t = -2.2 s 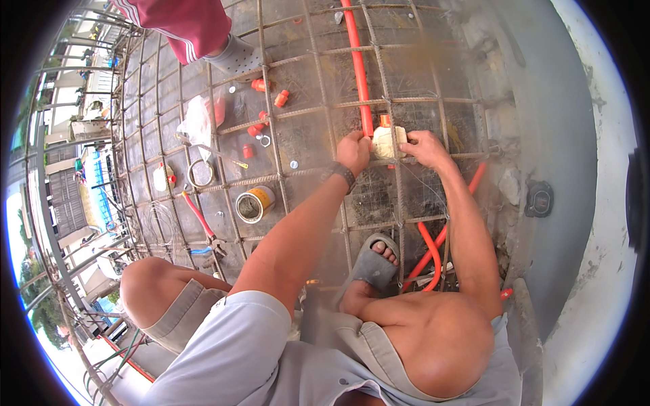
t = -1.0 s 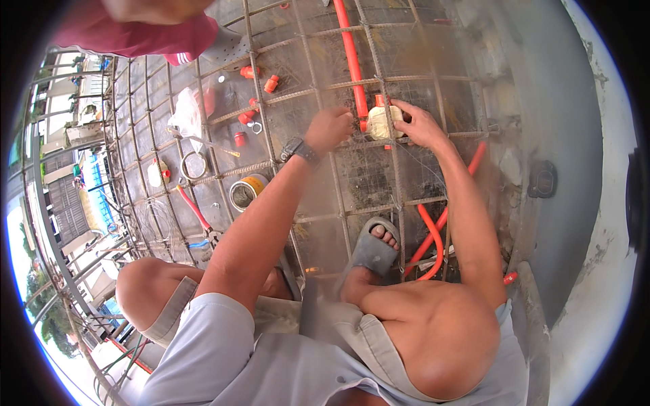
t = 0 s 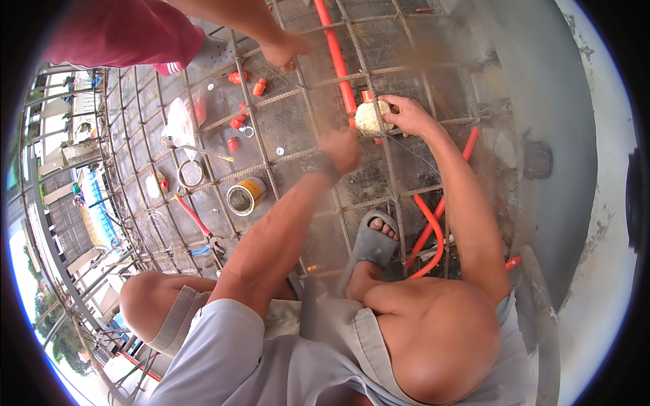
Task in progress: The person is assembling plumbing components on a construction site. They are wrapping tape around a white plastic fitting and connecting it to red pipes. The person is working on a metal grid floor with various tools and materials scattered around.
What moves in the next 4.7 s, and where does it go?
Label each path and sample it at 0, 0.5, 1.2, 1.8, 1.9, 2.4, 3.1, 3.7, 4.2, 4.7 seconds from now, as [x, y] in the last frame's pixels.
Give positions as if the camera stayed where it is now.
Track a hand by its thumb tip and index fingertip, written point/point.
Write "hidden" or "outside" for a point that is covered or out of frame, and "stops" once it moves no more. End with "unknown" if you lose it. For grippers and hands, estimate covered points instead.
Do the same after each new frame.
yellow-handled screwdriver: hidden hidden hidden [387, 243] [387, 242] [390, 243] [417, 295] [470, 258] hidden hidden
left hand: [357, 149]/[355, 140] [360, 159]/[362, 137] [355, 166]/[363, 133] [351, 162]/[362, 129] [353, 163]/[362, 129] [353, 167]/[363, 128] [353, 168]/[364, 129] [349, 161]/[350, 129] [351, 171]/[356, 134] [358, 175]/[367, 135]
right hand: [385, 118]/[379, 99] [403, 120]/[414, 99] [383, 268]/[389, 257] [384, 249]/[391, 250] [387, 248]/[392, 248] [387, 249]/[397, 247] [412, 295]/[424, 298] [469, 280]/[463, 281] [430, 294]/[421, 290] [434, 313]/[429, 314]

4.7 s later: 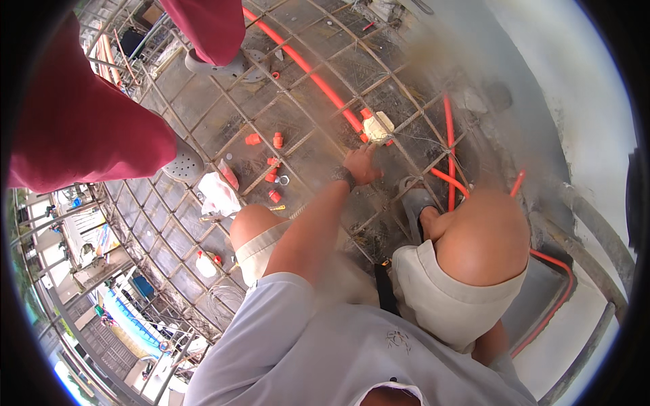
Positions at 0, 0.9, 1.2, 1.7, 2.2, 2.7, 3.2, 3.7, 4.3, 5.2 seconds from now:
white taped junction box with red fittings: [378, 126] [376, 128] [376, 128] [370, 130] [375, 131] [374, 137] [376, 144] [374, 146] [381, 145] [373, 152]
left hand: [382, 176]/[372, 144] [361, 143]/[353, 141] [363, 138]/[360, 134] [350, 139]/[345, 140] [362, 145]/[350, 142] [374, 153]/[348, 142] [378, 163]/[349, 140] [377, 162]/[357, 146] [373, 149]/[363, 147] [349, 160]/[348, 161]
right hand: [489, 249]/[486, 253] [476, 202]/[480, 200] [462, 167]/[465, 162] [405, 127]/[404, 122] [367, 117]/[369, 117] [365, 123]/[370, 122] [371, 144]/[380, 137] [374, 143]/[378, 137] [371, 144]/[387, 140] [387, 170]/[385, 175]

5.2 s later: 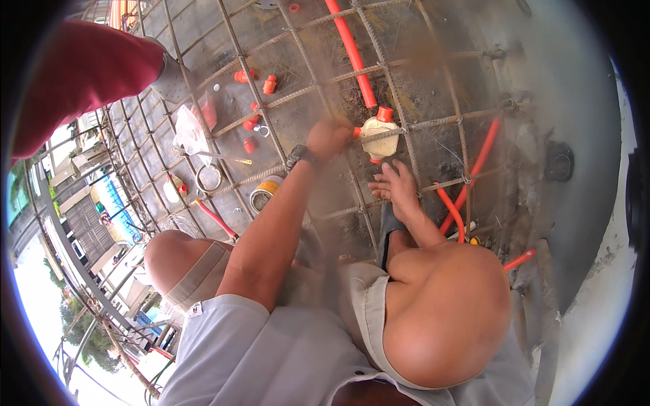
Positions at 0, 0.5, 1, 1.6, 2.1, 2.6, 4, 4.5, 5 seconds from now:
long straight red pipe: [352, 51] [352, 51] [352, 51] [352, 51] [352, 51] [352, 51] [347, 36] stops
left hand: [350, 132]/[350, 132] [349, 130]/[346, 135] [346, 133]/[347, 138] [348, 131]/[344, 139] [354, 128]/[347, 136] [343, 120]/[333, 124] [368, 109]/[363, 112] [369, 103]/[364, 108] [368, 101]/[364, 108]
right hand: [388, 163]/[386, 164] [385, 146]/[376, 153] [384, 144]/[385, 145] [386, 150]/[391, 142] [386, 151]/[386, 148] [387, 153]/[388, 150] [378, 153]/[380, 156] [375, 152]/[384, 146] [373, 154]/[386, 144]

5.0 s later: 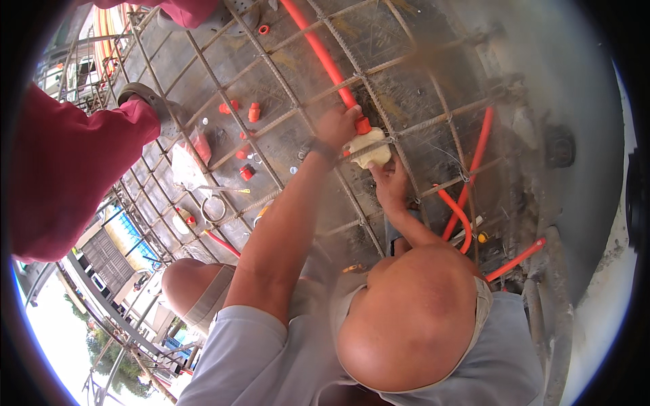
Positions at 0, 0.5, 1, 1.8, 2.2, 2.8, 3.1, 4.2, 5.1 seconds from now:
left hand: [356, 110]/[354, 117] [358, 110]/[356, 116] [356, 111]/[349, 118] [354, 112]/[348, 115] [360, 115]/[349, 119] [357, 106]/[346, 108] [354, 150]/[349, 145] [352, 169]/[353, 167] [367, 166]/[361, 172]
right hand: [369, 163]/[381, 151] [371, 161]/[381, 146] [370, 161]/[379, 147] [370, 161]/[378, 148] [369, 161]/[380, 149] [369, 164]/[380, 153] [373, 163]/[384, 151] [378, 158]/[394, 139] [370, 159]/[381, 140]

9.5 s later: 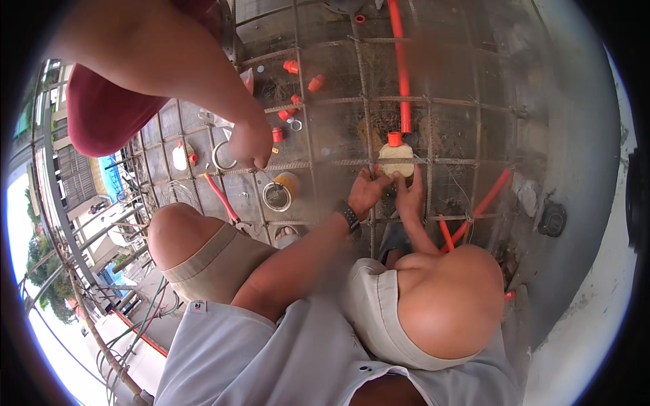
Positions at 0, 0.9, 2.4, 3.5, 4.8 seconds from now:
right hand: [396, 173]/[410, 161] [398, 170]/[416, 160] [396, 170]/[416, 160] [396, 168]/[409, 159] [399, 196]/[397, 196]

